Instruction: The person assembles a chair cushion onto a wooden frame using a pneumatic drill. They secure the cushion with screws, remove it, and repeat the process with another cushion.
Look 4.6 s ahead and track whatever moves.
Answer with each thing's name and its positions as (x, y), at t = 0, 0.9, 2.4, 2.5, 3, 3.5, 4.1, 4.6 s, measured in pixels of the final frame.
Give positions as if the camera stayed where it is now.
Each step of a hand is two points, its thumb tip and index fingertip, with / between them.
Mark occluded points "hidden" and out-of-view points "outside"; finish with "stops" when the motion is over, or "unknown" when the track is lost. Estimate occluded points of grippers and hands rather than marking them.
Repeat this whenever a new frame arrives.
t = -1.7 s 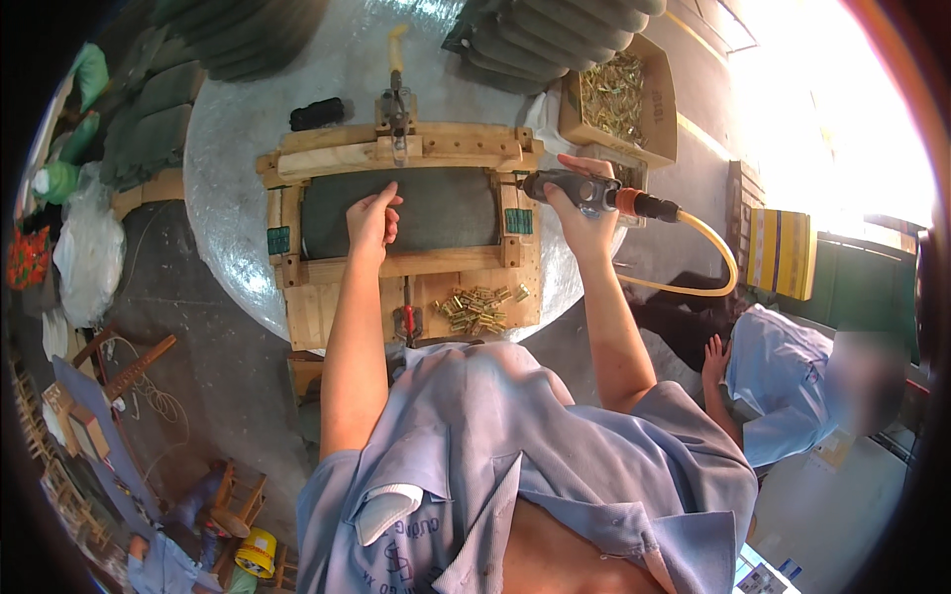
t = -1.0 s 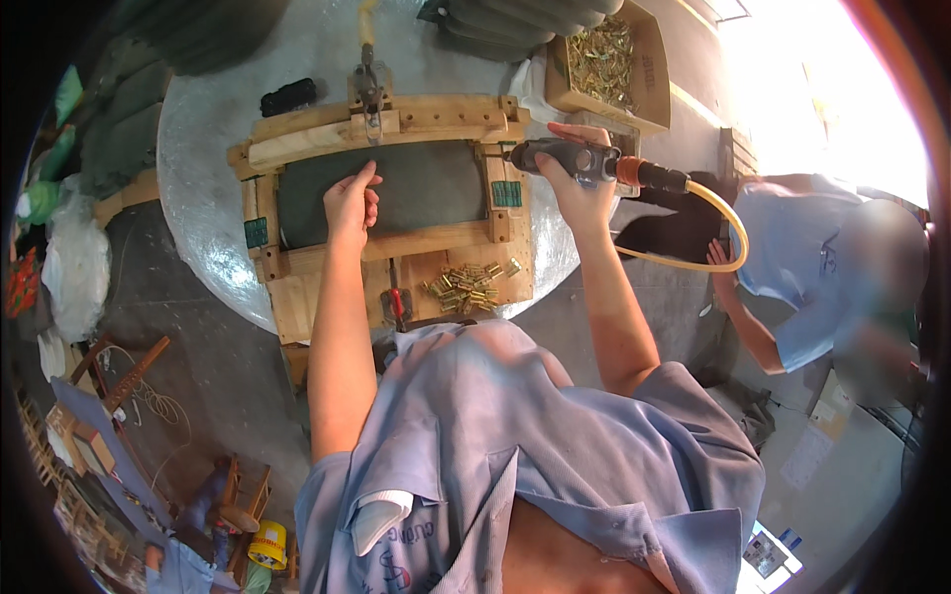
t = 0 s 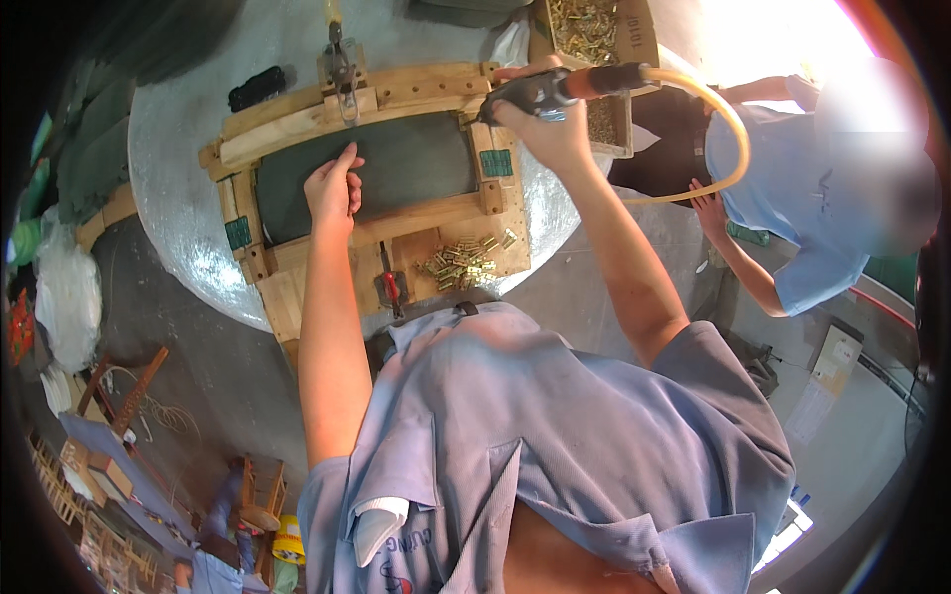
pneumatic drill: (542, 92) (609, 304) (557, 318) (546, 315) (503, 299) (306, 152) (267, 155) hidden
left hand: (355, 145)/(359, 162) (372, 188)/(438, 178) (376, 213)/(389, 205) (370, 211)/(382, 203) (355, 233)/(375, 243) (265, 193)/(267, 177) (267, 196)/(271, 187) (269, 195)/(270, 184)
right hand: (496, 105)/(508, 76) (580, 306)/(616, 266) (518, 314)/(568, 278) (507, 314)/(559, 279) (458, 300)/(502, 258) (265, 167)/(272, 120) (234, 172)/(239, 136) (181, 173)/(186, 122)

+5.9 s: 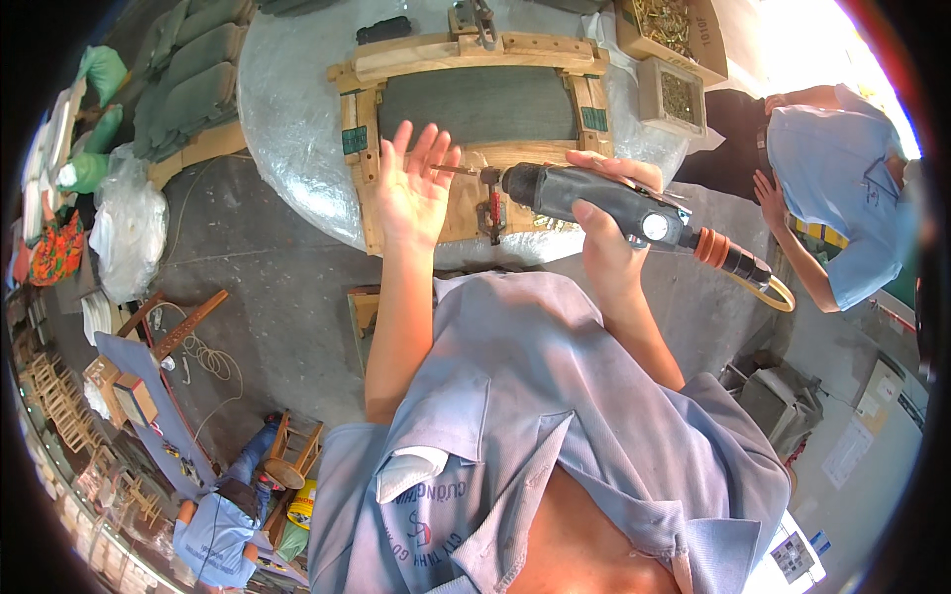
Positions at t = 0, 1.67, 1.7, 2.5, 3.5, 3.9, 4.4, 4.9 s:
pneumatic drill: (602, 205) (500, 77) (484, 69) (405, 45) (390, 59) (381, 50) (370, 40) (390, 40)
left hand: (381, 143)/(417, 129) (371, 126)/(341, 123) (371, 119)/(332, 115) (387, 112)/(347, 113) (390, 112)/(346, 112) (391, 114)/(347, 113) (388, 112)/(343, 109) (391, 115)/(349, 114)
right hand: (572, 205)/(609, 163) (458, 98)/(473, 56) (437, 86)/(450, 47) (372, 65)/(376, 38) (360, 76)/(359, 49) (337, 65)/(339, 37) (344, 71)/(344, 48) (357, 61)/(356, 37)

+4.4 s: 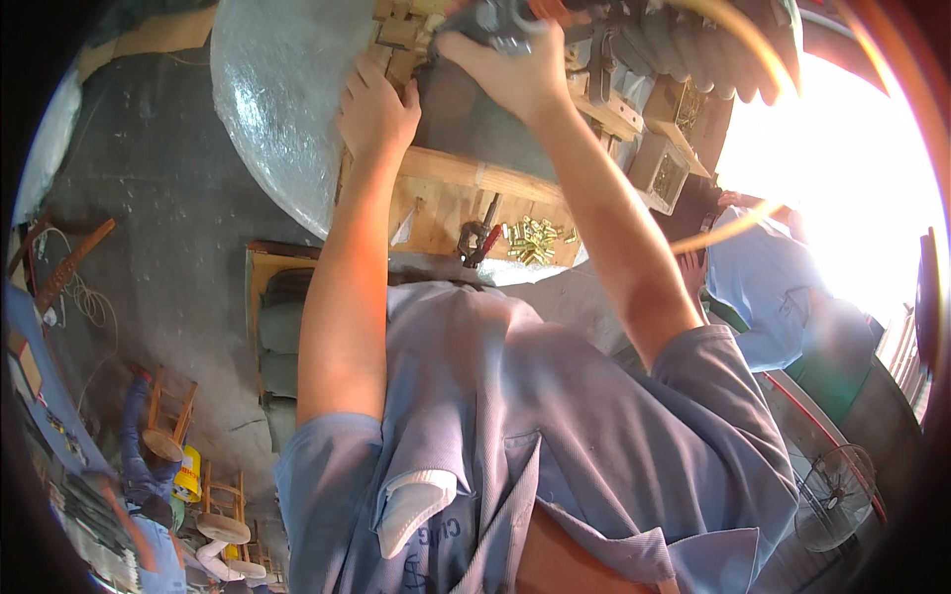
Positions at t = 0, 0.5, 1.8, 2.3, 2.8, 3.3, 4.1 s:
pneumatic drill: (498, 18) (524, 37) (613, 246) (601, 177) (608, 197) stops
wooden clamping bar: (449, 28) (449, 28) (449, 28) (449, 28) (449, 28) (449, 28) (347, 59)
yellow-handled toggle clamp: (600, 56) (600, 56) (600, 56) (600, 56) (556, 33) (599, 25) (599, 25)
left hand: (412, 83)/(360, 56) (412, 87)/(361, 64) (399, 82)/(352, 60) (381, 80)/(336, 58) (397, 81)/(349, 56) (415, 82)/(370, 43) (328, 145)/(298, 113)
right hand: (446, 36)/(464, 5) (473, 35)/(497, 7) (628, 257)/(623, 252) (604, 195)/(593, 187) outside (677, 60)/(656, 44) (484, 247)/(492, 246)

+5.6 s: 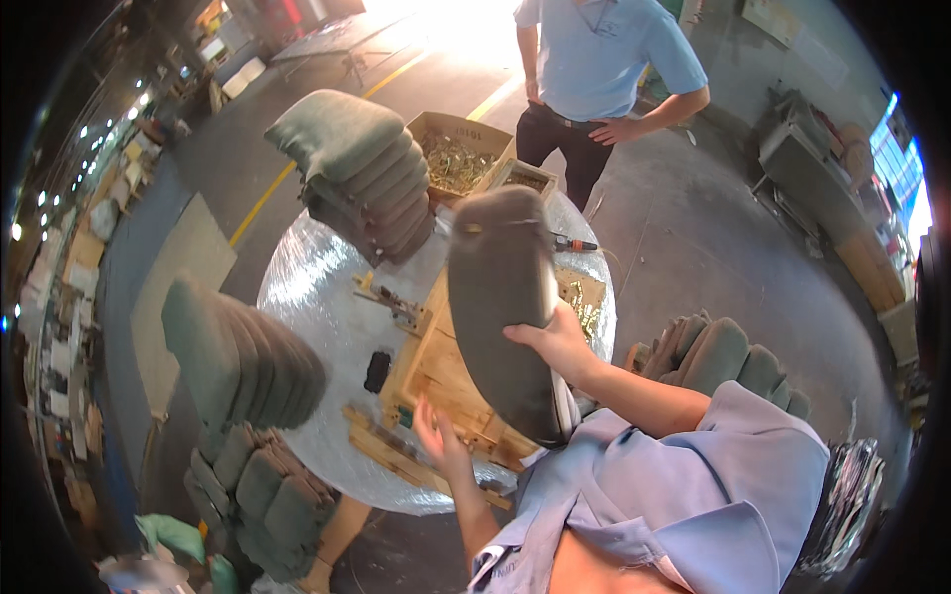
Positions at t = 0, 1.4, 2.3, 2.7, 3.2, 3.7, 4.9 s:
green chair cushion: (502, 304) (287, 269) (213, 157) stops
green chair cushion: (193, 342) (193, 342) (193, 342) (194, 330) (255, 290) (509, 316) (480, 321)
red-handled toggle clamp: hidden (533, 371) (560, 377) (567, 376) stops
left hand: (438, 412)/(421, 396) (299, 288)/(298, 281) (222, 403)/(233, 407) (194, 341)/(211, 378) (289, 462)/(255, 453) (422, 462)/(424, 432) (432, 433)/(420, 435)
right hand: (507, 331)/(511, 310) (531, 365)/(524, 358) (562, 372)/(558, 374) (592, 363)/(585, 363) (564, 254)/(512, 266) (610, 223)/(541, 221) (530, 267)/(517, 277)

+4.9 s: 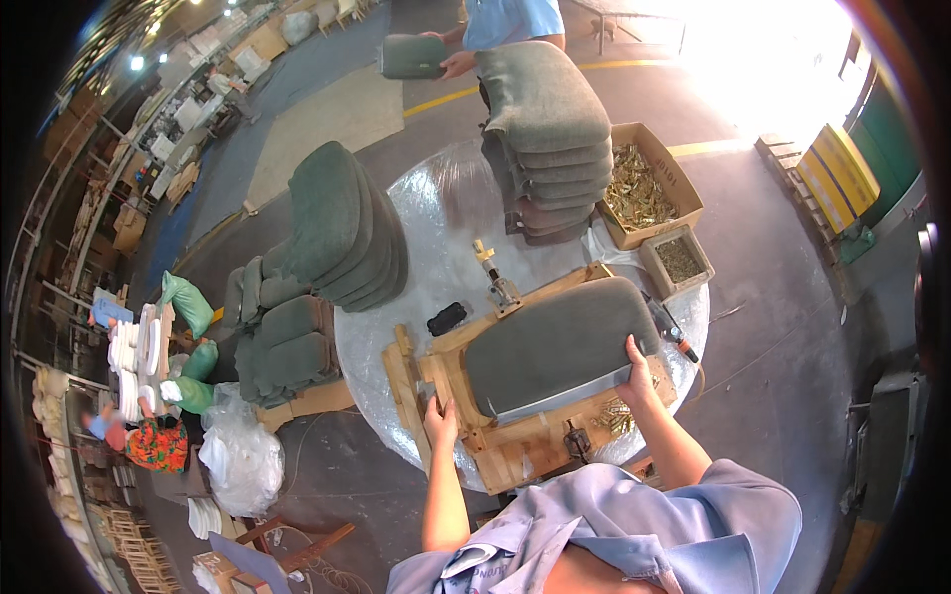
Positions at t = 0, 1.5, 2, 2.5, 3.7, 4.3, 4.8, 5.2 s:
green chair cushion: (559, 346) (535, 353) (526, 362) (537, 355) stops
hinged wooden block with green pads: hidden (618, 293) (615, 294) (606, 299) (610, 319) stops
left hand: (451, 397)/(441, 391) (592, 299)/(578, 286) (595, 317)/(579, 298) (506, 357)/(476, 346) (482, 347)/(464, 328) (472, 338)/(463, 329) (474, 332)/(465, 325) (480, 344)/(471, 331)
right hand: (632, 337)/(617, 334) (601, 286)/(613, 290) (600, 298)/(612, 297) (591, 306)/(597, 305) (558, 297)/(559, 279) (559, 297)/(559, 280) (572, 306)/(575, 279) (593, 448)/(607, 430)

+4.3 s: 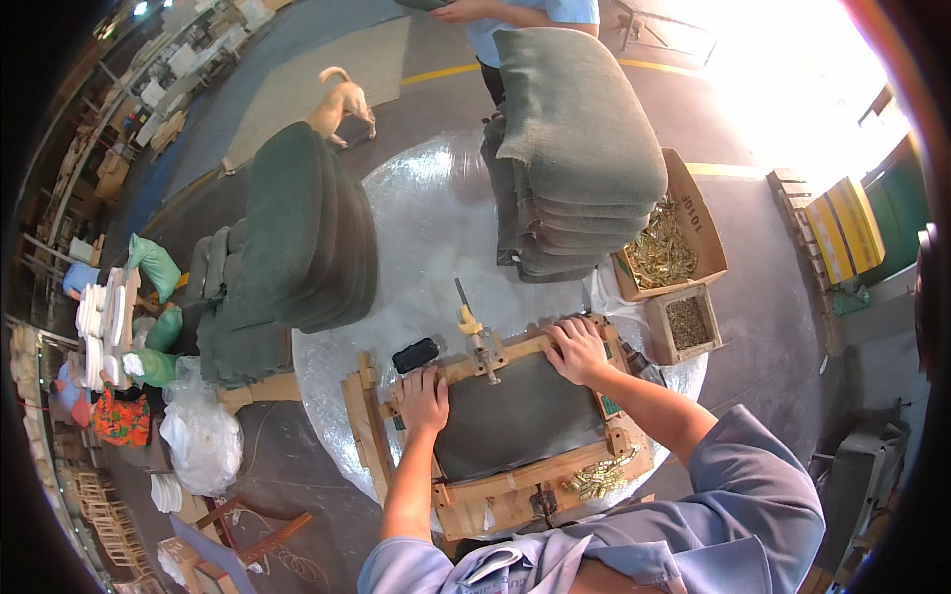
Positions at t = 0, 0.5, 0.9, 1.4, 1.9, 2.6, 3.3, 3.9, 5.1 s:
left hand: (443, 381)/(434, 369) (446, 375)/(437, 363) (452, 390)/(443, 374) (522, 469)/(516, 452) (520, 473)/(513, 456) (519, 467)/(513, 437) (515, 477)/(512, 452) (517, 463)/(512, 443) (463, 419)/(445, 405)
right hand: (549, 350)/(552, 329) (563, 362)/(571, 333) (560, 507)/(578, 491) (543, 519)/(558, 501) (547, 518)/(560, 504) (550, 515)/(559, 518) (557, 512)/(553, 512) (555, 529)/(560, 526) (592, 428)/(598, 426)

